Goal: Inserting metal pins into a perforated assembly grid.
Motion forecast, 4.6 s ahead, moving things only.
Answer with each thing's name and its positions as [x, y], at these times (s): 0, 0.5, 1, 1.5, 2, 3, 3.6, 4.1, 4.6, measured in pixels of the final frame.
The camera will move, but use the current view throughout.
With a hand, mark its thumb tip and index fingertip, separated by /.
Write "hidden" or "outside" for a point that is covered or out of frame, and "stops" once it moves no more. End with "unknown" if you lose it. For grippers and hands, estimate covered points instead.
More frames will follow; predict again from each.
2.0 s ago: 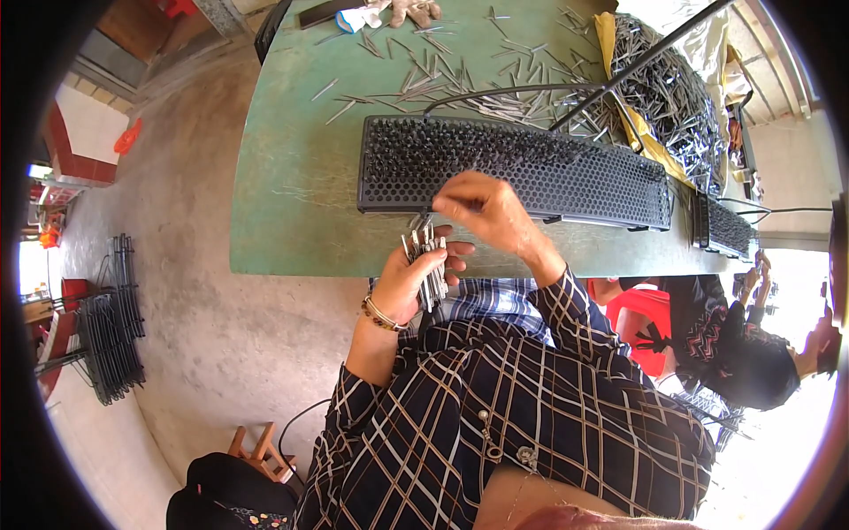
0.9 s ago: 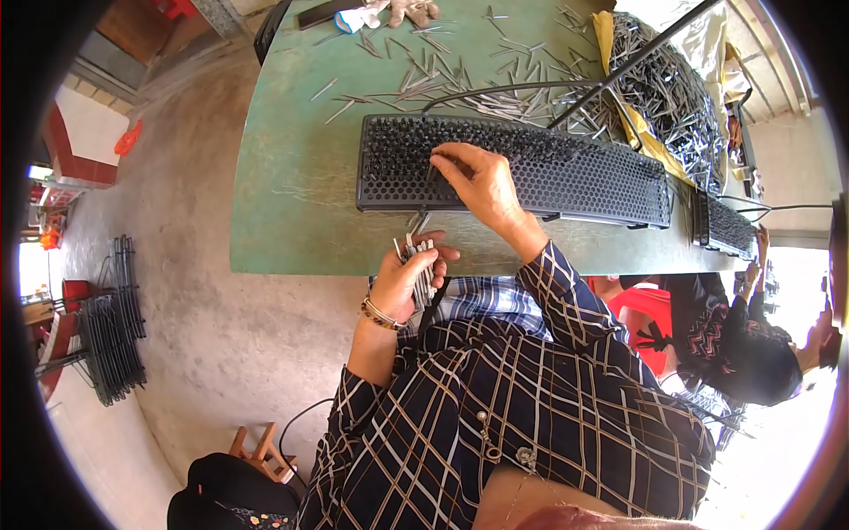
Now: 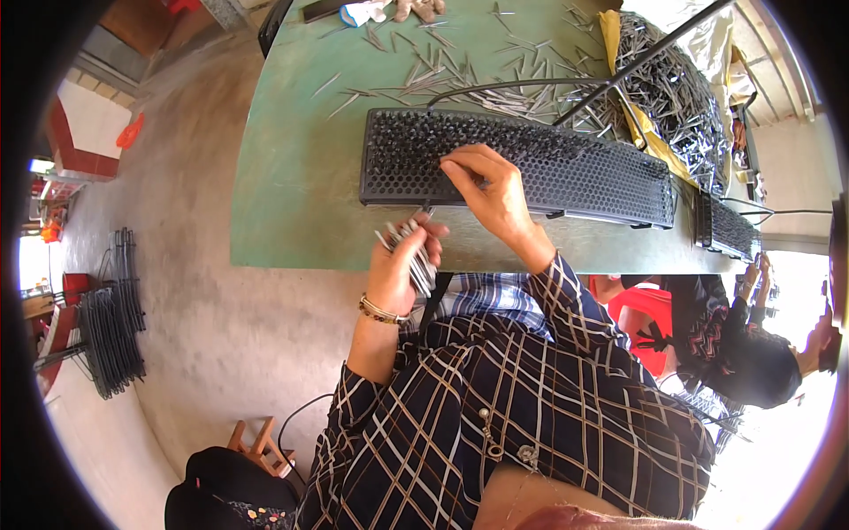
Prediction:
bundle of metal pins: [411, 254] [402, 238] [395, 255] [396, 254] [384, 255] [394, 253] [398, 251] [395, 246] [388, 243]
thin metal pins: hidden hidden hidden [408, 232] [381, 165] hidden hidden hidden hidden
left hand: [419, 231]/[426, 219] [426, 225]/[403, 203] [401, 242]/[409, 232] [409, 245]/[416, 237] [394, 240]/[403, 233] [405, 241]/[416, 231] [410, 238]/[422, 226] [409, 229]/[416, 221] [406, 229]/[411, 223]
right hand: [448, 173]/[448, 170] [427, 195]/[388, 197] [407, 227]/[408, 223] [411, 227]/[410, 224] [389, 156]/[388, 144] [390, 174]/[381, 163] [399, 222]/[402, 220] [408, 210]/[409, 208] [410, 198]/[411, 192]

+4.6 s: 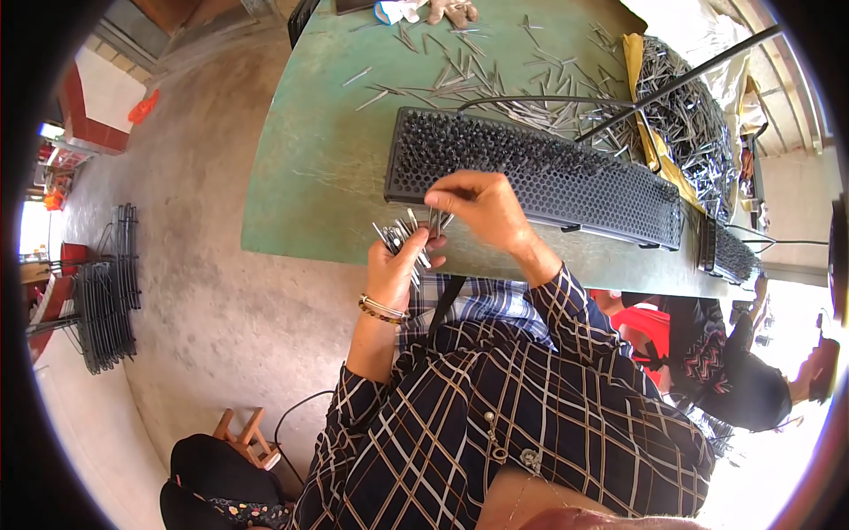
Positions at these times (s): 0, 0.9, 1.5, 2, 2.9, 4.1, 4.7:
bundle of metal pins: [405, 244] [417, 249] [418, 245] [422, 251] hidden [401, 293] [439, 268]
thin metal pins: hidden hidden hidden hidden hidden [424, 278] [456, 180]
left hand: [424, 231]/[428, 226] [431, 238]/[439, 233] [433, 232]/[442, 225] [434, 235]/[444, 229] [424, 303]/[419, 281] [416, 286]/[422, 278] [452, 260]/[463, 257]
right hand: [432, 201]/[432, 195] [417, 178]/[420, 168] [430, 216]/[430, 214] [452, 157]/[455, 154] [434, 174]/[439, 164] [431, 268]/[427, 254] [468, 169]/[465, 153]

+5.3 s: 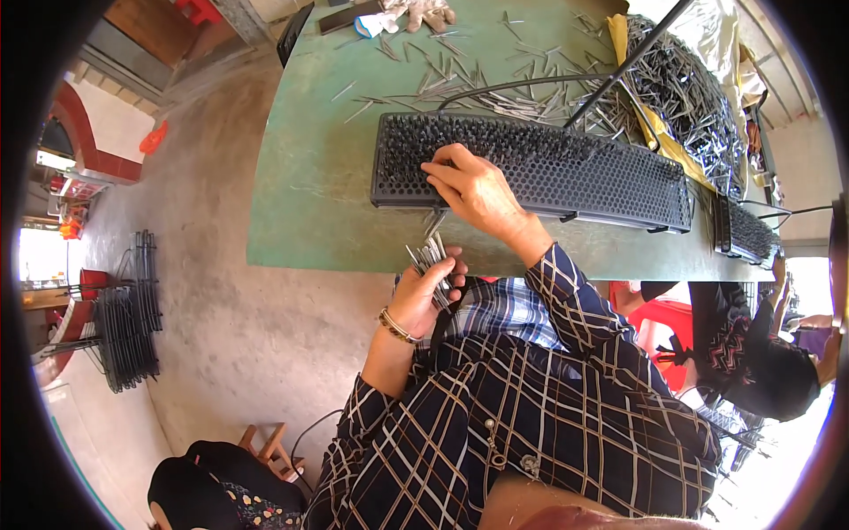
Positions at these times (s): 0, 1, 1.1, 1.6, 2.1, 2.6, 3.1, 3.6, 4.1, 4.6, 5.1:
bundle of metal pins: [432, 266] [429, 255] [427, 247] [437, 240] [451, 257] [449, 263] [457, 263] [444, 249] [437, 256] [442, 262] [441, 263]
thin metal pins: hidden [468, 178] [465, 196] [464, 220] [468, 158] hidden hidden hidden hidden hidden hidden
thin metal pins: hidden hidden hidden hidden hidden hidden hidden hidden [466, 212] [466, 159] [471, 155]
left hand: [448, 258]/[458, 252] [446, 242]/[455, 234] [444, 234]/[454, 225] [457, 233]/[465, 232] [466, 246]/[477, 241] [467, 254]/[478, 247] [473, 257]/[483, 249] [460, 244]/[477, 235] [454, 239]/[466, 234] [458, 248]/[472, 242] [456, 248]/[470, 241]
right hand: [438, 178]/[431, 163] [480, 161]/[476, 152] [473, 175]/[467, 168] [472, 208]/[467, 201] [481, 151]/[479, 144] [466, 156]/[466, 148] [467, 168]/[466, 153] [460, 204]/[460, 200] [470, 195]/[467, 188] [468, 162]/[467, 150] [465, 163]/[466, 148]

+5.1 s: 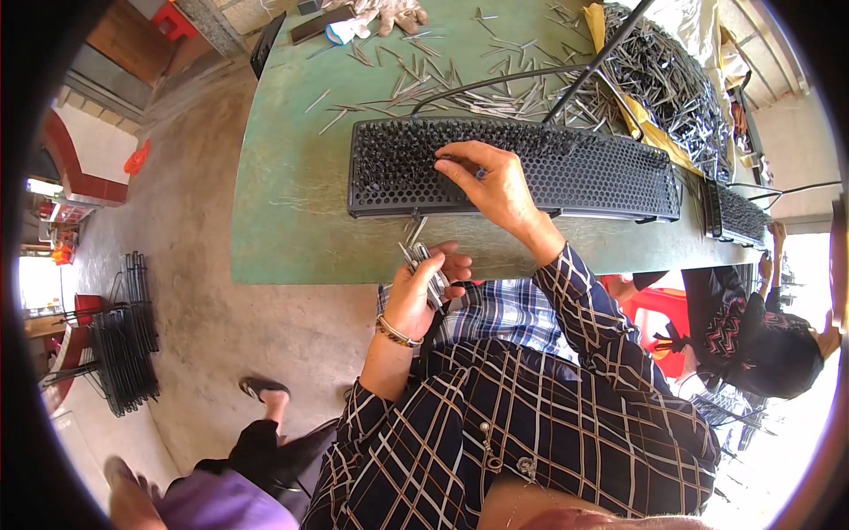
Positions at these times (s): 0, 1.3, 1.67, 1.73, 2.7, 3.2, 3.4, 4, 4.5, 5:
bundle of metal pins: [424, 270] [426, 270] [406, 261] [396, 259] [383, 268] [373, 263] [373, 267] [383, 270] [383, 270] hidden
thin metal pins: hidden hidden hidden hidden [401, 245] [388, 225] [375, 197] hidden hidden hidden
left hand: [439, 254]/[453, 246] [437, 254]/[452, 250] [409, 241]/[424, 238] [400, 238]/[414, 235] [399, 253]/[408, 243] [384, 245]/[392, 239] [381, 247]/[392, 242] [392, 259]/[399, 244] [392, 260]/[399, 245] unknown
right hand: [442, 167]/[442, 152] [441, 171]/[441, 159] [442, 181]/[442, 168] [442, 181]/[442, 167] [399, 232]/[401, 229] [387, 206]/[387, 204] [370, 183]/[373, 174] [357, 179]/[359, 166] [359, 188]/[360, 178] [358, 194]/[357, 185]

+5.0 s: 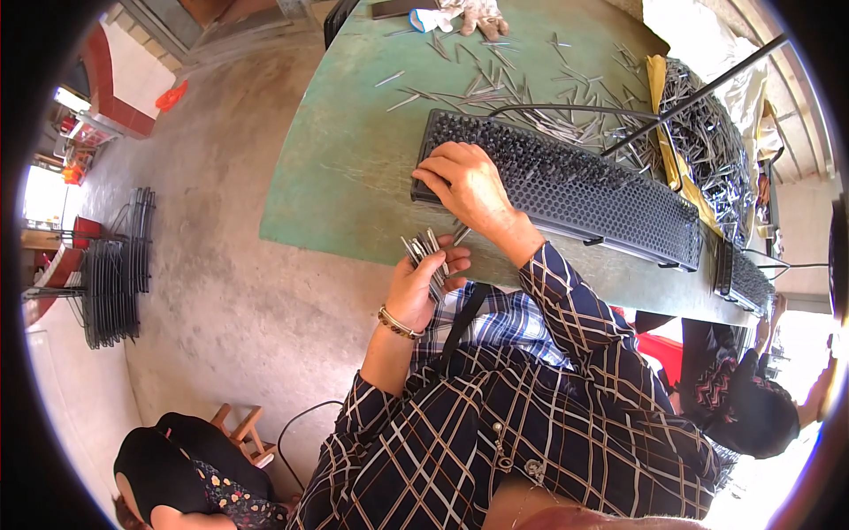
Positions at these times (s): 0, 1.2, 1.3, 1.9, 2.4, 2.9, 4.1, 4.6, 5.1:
bundle of metal pins: hidden [423, 294] [421, 300] [397, 319] [432, 274] [436, 290] [436, 285] [436, 268] [437, 252]
thin metal pins: hidden [438, 277] [435, 285] [445, 225] [453, 174] hidden hidden hidden hidden
thin metal pins: hidden hidden hidden hidden hidden hidden hidden [459, 259] [474, 203]
right hand: [427, 178]/[429, 169] [435, 259]/[432, 255] [434, 266]/[431, 262] [414, 280]/[412, 277] [458, 160]/[460, 152] [452, 172]/[452, 160] [439, 253]/[441, 252] [458, 235]/[457, 233] [481, 179]/[479, 176]

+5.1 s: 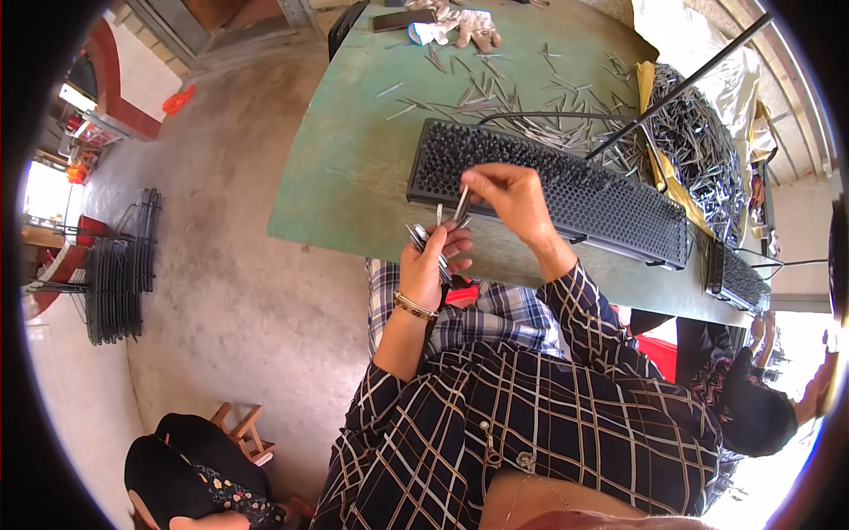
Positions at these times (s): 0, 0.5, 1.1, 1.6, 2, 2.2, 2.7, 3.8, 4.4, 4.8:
bundle of metal pins: [428, 248] [435, 255] [435, 259] [429, 260] [407, 256] [398, 236] [309, 227] [114, 273] [103, 190] [122, 94]
thin metal pins: hidden hidden hidden hidden [429, 220] [417, 206] hidden hidden hidden hidden
left hand: [442, 228]/[453, 226] [446, 239]/[458, 239] [447, 241]/[459, 241] [440, 240]/[453, 240] [419, 234]/[437, 231] [412, 225]/[429, 222] [320, 222]/[340, 217] [110, 258]/[123, 253] [102, 182]/[109, 180] [124, 86]/[131, 87]
right hand: [468, 179]/[466, 177] [456, 173]/[459, 163] [453, 183]/[452, 171] [452, 181]/[448, 168] [432, 201]/[430, 195] [413, 187]/[412, 181] [314, 207]/[318, 208] [109, 249]/[116, 254] [100, 168]/[106, 172] [135, 66]/[138, 69]

